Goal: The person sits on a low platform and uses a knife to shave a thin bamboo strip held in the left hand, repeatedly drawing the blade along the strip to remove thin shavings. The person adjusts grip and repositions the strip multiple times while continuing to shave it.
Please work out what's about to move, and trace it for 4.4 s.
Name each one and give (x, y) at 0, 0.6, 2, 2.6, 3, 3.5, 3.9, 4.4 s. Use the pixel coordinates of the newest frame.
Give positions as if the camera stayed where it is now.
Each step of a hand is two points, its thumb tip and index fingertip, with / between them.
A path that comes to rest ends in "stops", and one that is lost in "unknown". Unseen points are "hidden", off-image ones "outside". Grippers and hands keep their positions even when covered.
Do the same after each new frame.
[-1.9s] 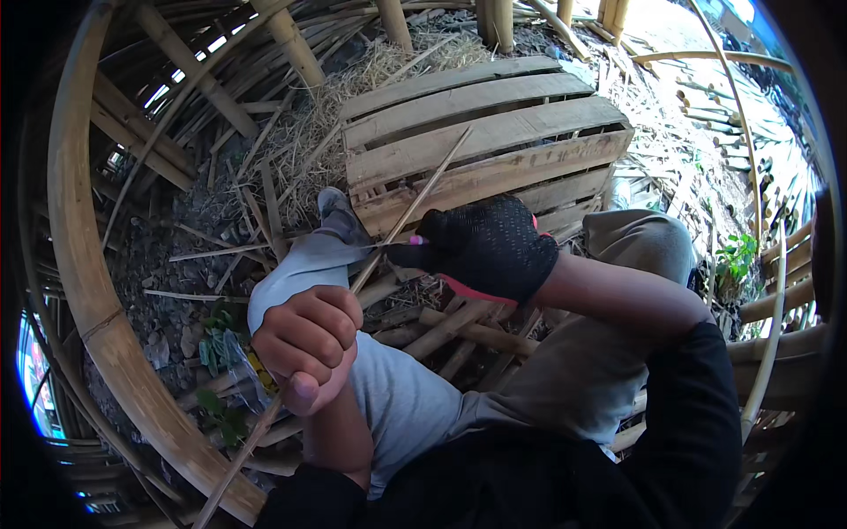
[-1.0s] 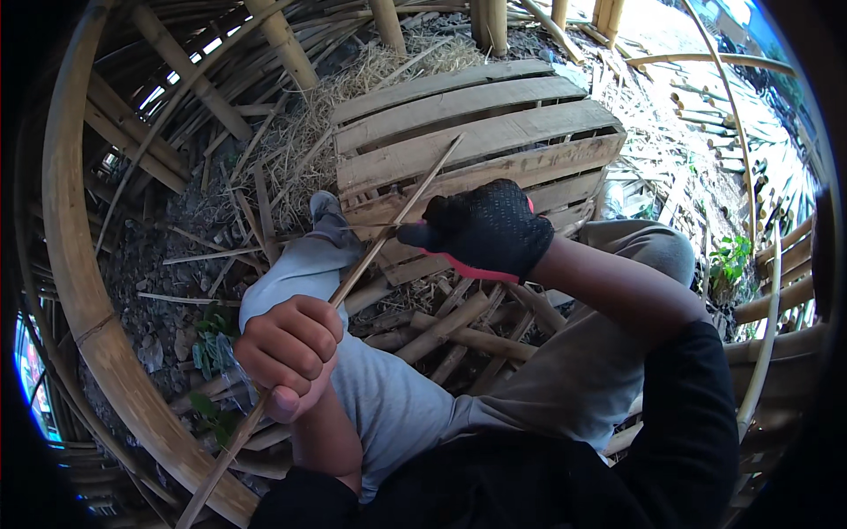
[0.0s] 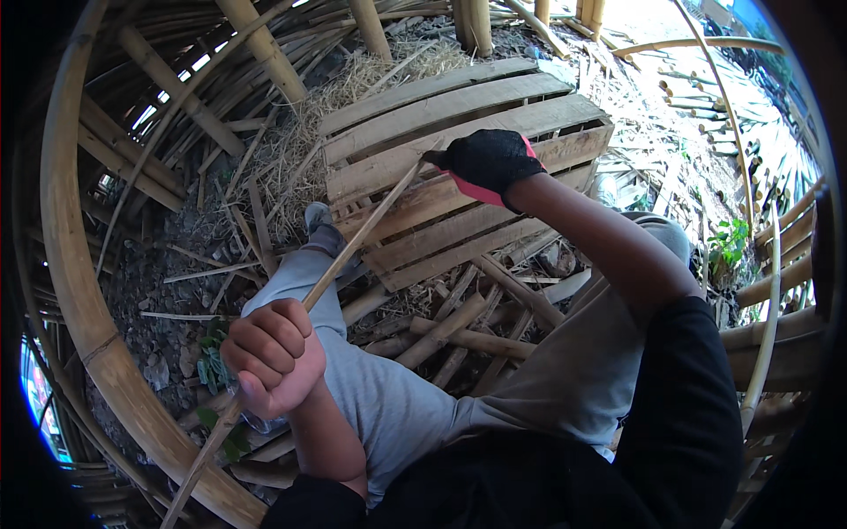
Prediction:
thin bamboo strip: (314, 295) (333, 298) (316, 291) (307, 285) (327, 279) (367, 283) (370, 275) (356, 277)
small knife with pink handle: (431, 157) (431, 171) (383, 244) (470, 132) (433, 170) (391, 198) (359, 214) (380, 167)
left hand: (237, 376)/(270, 380) (276, 400)/(290, 389) (245, 376)/(270, 377) (225, 359)/(259, 369) (259, 351)/(283, 356) (327, 381)/(335, 372) (337, 391)/(354, 369) (340, 416)/(324, 374)
right hand: (438, 165)/(440, 162) (440, 174)/(436, 169) (410, 260)/(418, 247) (474, 141)/(487, 143) (425, 189)/(431, 170) (389, 221)/(392, 201) (373, 220)/(358, 212) (380, 169)/(365, 129)

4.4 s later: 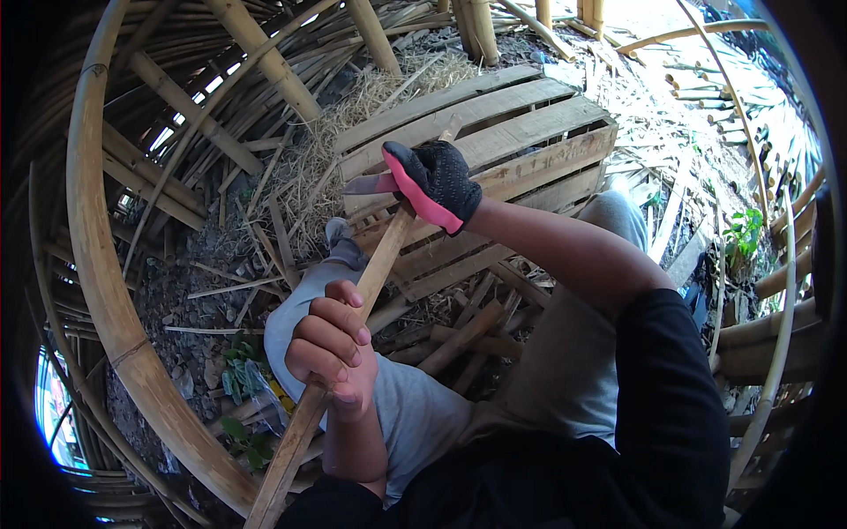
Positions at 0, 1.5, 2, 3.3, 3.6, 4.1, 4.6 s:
thin bamboo strip: (369, 286) (359, 296) (364, 296) (363, 296) (365, 296) (379, 302) (380, 307)
small knife with pink handle: (389, 183) (405, 129) (446, 166) (470, 172) (466, 192) (428, 221) (435, 222)
left hand: (353, 409)/(340, 373) (348, 391)/(336, 387) (359, 393)/(343, 389) (359, 394)/(342, 385) (359, 394)/(343, 385) (389, 404)/(356, 388) (393, 411)/(357, 393)
right hand: (390, 185)/(373, 148) (410, 143)/(418, 140) (442, 181)/(470, 189) (463, 200)/(469, 199) (465, 201)/(473, 196) (440, 203)/(458, 211) (429, 198)/(462, 219)

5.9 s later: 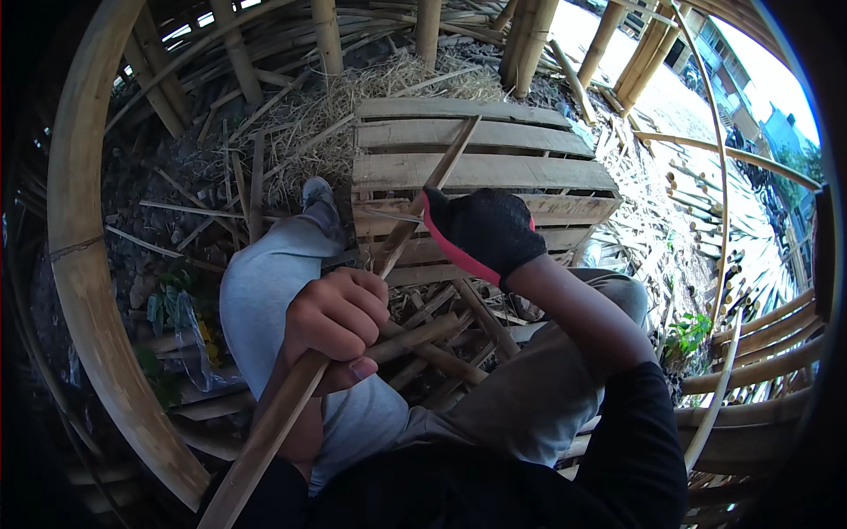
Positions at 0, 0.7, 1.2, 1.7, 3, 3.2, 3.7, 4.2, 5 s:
thin bamboo strip: (379, 268) (361, 272) (332, 263) (342, 250) (360, 256) (348, 258) (371, 266) (371, 274) (330, 250)
small knife with pink handle: (416, 220) (409, 211) (424, 189) (400, 209) (411, 195) (440, 178) (417, 196) (411, 206) (451, 155)
left hand: (384, 372)/(333, 352) (348, 375)/(313, 364) (253, 337)/(264, 343) (264, 297)/(269, 319) (318, 343)/(287, 339) (301, 338)/(276, 333) (351, 367)/(305, 347) (358, 380)/(301, 358) (254, 296)/(265, 321)
right hand: (423, 209)/(434, 215) (419, 215)/(414, 200) (441, 216)/(428, 204) (401, 229)/(407, 208) (417, 210)/(427, 211) (452, 193)/(440, 184) (426, 210)/(423, 209) (432, 223)/(414, 210) (446, 169)/(436, 163)

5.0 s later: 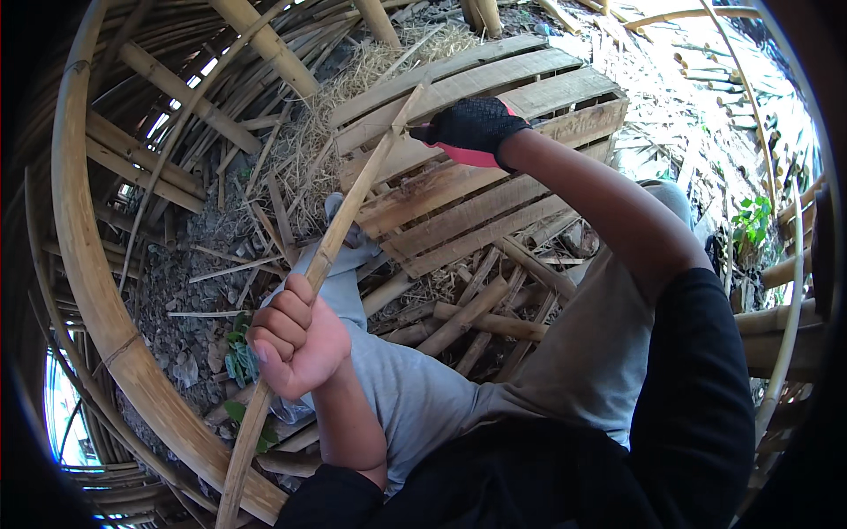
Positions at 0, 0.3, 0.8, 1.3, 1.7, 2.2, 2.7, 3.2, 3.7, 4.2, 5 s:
thin bamboo strip: (315, 275) (317, 286) (315, 288) (306, 289) (320, 289) (321, 282) (337, 284) (327, 291) (327, 294) (328, 284) (315, 279)
small knife with pink handle: (420, 128) (353, 233) (365, 235) (358, 261) (352, 263) (399, 183) (420, 176) (406, 198) (423, 166) (402, 184) (423, 133)
left hand: (256, 340)/(285, 354) (257, 396)/(282, 386) (225, 374)/(266, 378) (226, 365)/(267, 370) (254, 372)/(287, 373) (259, 357)/(290, 363) (293, 374)/(307, 370) (291, 387)/(299, 380) (289, 389)/(300, 381) (275, 367)/(298, 371) (246, 353)/(278, 362)
right hand: (419, 145)/(411, 141) (379, 248)/(354, 244) (384, 258)/(395, 240) (379, 273)/(389, 252) (378, 272)/(374, 253) (423, 191)/(421, 176) (423, 197)/(421, 187) (425, 205)/(414, 199) (438, 181)/(432, 174) (424, 196)/(408, 197) (436, 147)/(418, 143)

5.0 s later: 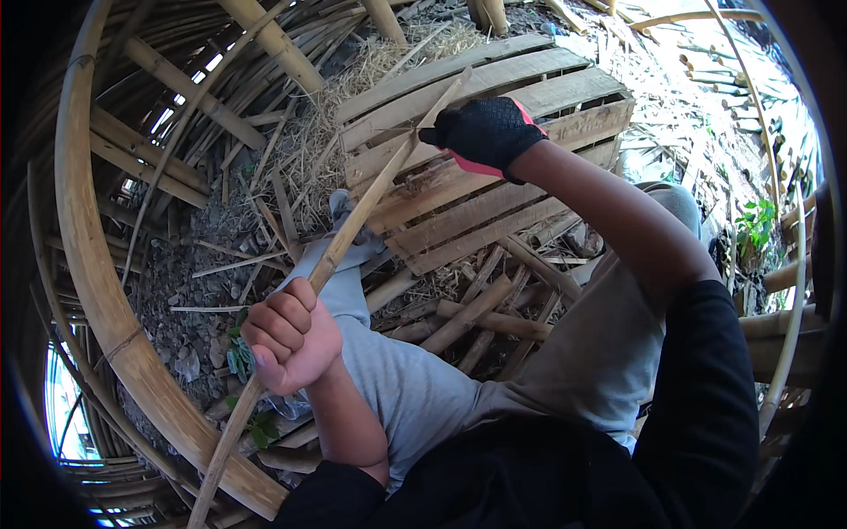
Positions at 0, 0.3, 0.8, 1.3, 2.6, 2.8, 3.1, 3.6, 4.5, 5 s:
thin bamboo strip: (320, 275) (341, 278) (348, 286) (338, 284) (317, 283) (300, 296) (307, 303) (345, 288) (338, 281) (347, 289)
small knife with pink handle: (429, 131) (402, 177) (392, 212) (442, 126) (460, 78) (431, 73) (377, 135) (363, 116) (442, 121) (373, 226)
left hand: (250, 349)/(281, 357) (299, 360)/(309, 361) (311, 379)/(314, 375) (286, 371)/(302, 372) (236, 391)/(271, 387) (214, 401)/(258, 402) (221, 460)/(257, 444) (309, 465)/(315, 378) (265, 366)/(299, 370) (291, 375)/(314, 380)
right hand: (442, 145)/(424, 141) (420, 187)/(405, 184) (406, 214)/(411, 194) (452, 137)/(442, 136) (460, 85)/(479, 90) (418, 88)/(421, 95) (370, 154)/(383, 146) (364, 141)/(373, 155) (445, 127)/(450, 150) (386, 243)/(412, 233)

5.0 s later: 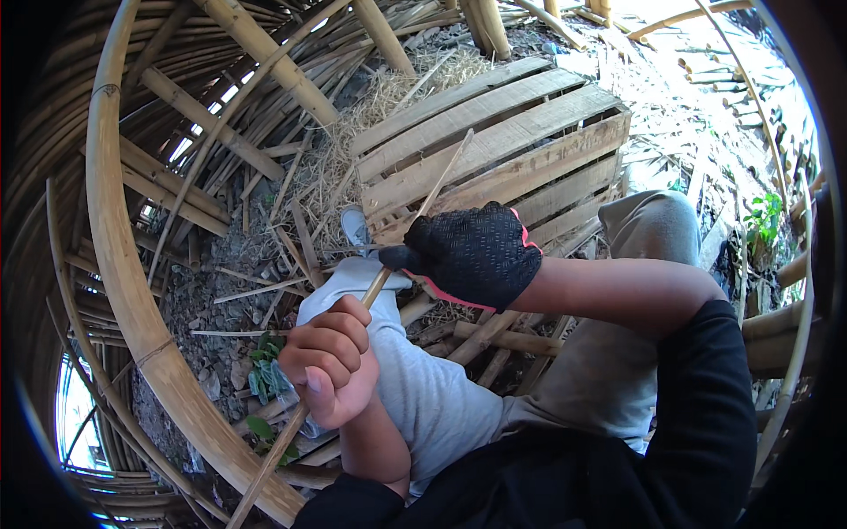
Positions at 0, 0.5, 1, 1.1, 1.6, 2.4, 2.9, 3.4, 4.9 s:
thin bamboo strip: (367, 300) (369, 305) (366, 302) (365, 305) (368, 305) (378, 318) (367, 327) (372, 335) (382, 343)
small knife with pink handle: (390, 247) (431, 191) (428, 201) (416, 231) (442, 176) (437, 217) (437, 241) (442, 209) (453, 211)
left hand: (315, 373)/(335, 384) (315, 375)/(341, 391) (343, 393)/(350, 393) (347, 399)/(354, 392) (361, 415)/(361, 396) (406, 433)/(371, 401) (399, 436)/(361, 412) (401, 450)/(363, 426) outside/(339, 492)
right hand: (402, 263)/(427, 254) (442, 219)/(432, 212) (442, 219)/(431, 211) (436, 243)/(422, 235) (456, 188)/(451, 187) (451, 225)/(449, 216) (451, 229)/(442, 226) (454, 201)/(458, 199) (456, 186)/(491, 195)

